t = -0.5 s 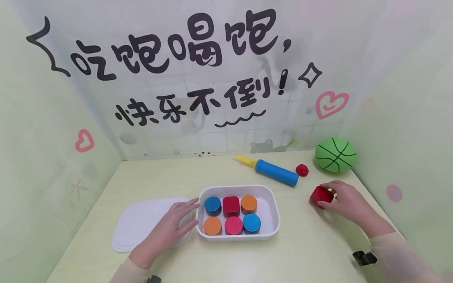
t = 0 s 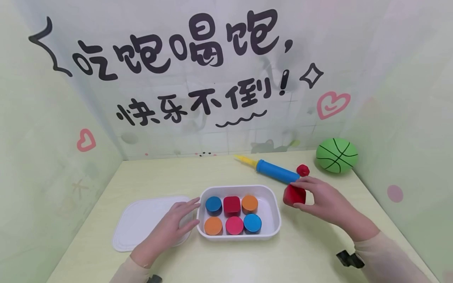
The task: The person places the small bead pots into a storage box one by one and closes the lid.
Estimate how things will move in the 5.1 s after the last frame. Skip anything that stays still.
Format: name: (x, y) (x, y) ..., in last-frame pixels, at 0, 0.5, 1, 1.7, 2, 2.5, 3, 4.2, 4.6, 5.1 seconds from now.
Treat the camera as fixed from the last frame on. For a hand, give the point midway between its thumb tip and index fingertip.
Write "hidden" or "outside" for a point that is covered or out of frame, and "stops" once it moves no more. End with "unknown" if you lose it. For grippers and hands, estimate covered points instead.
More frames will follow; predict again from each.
red square bead pot: (294, 196) (271, 200) (265, 207) stops
right hand: (295, 196) (271, 204) (264, 211) (264, 212) (265, 213) (267, 208) (278, 207) (277, 210) stops

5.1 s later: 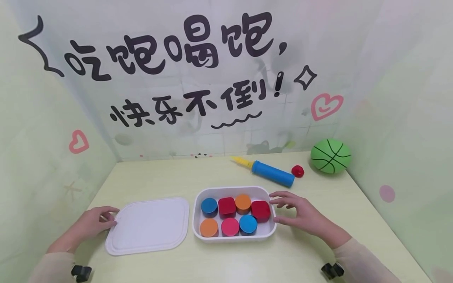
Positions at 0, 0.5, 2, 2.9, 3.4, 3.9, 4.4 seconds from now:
white storage box lid: (149, 226) (150, 226) (155, 201) (205, 204) (217, 208) (219, 209) (216, 205)
left hand: (117, 219) (116, 219) (117, 196) (164, 193) (176, 195) (178, 197) (171, 194)

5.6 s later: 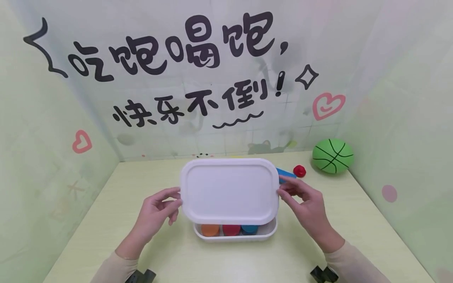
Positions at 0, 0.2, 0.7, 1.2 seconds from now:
white storage box lid: (230, 191) (230, 193) (233, 205) (236, 212)
left hand: (181, 198) (183, 195) (191, 205) (196, 211)
right hand: (280, 187) (277, 188) (273, 202) (273, 206)

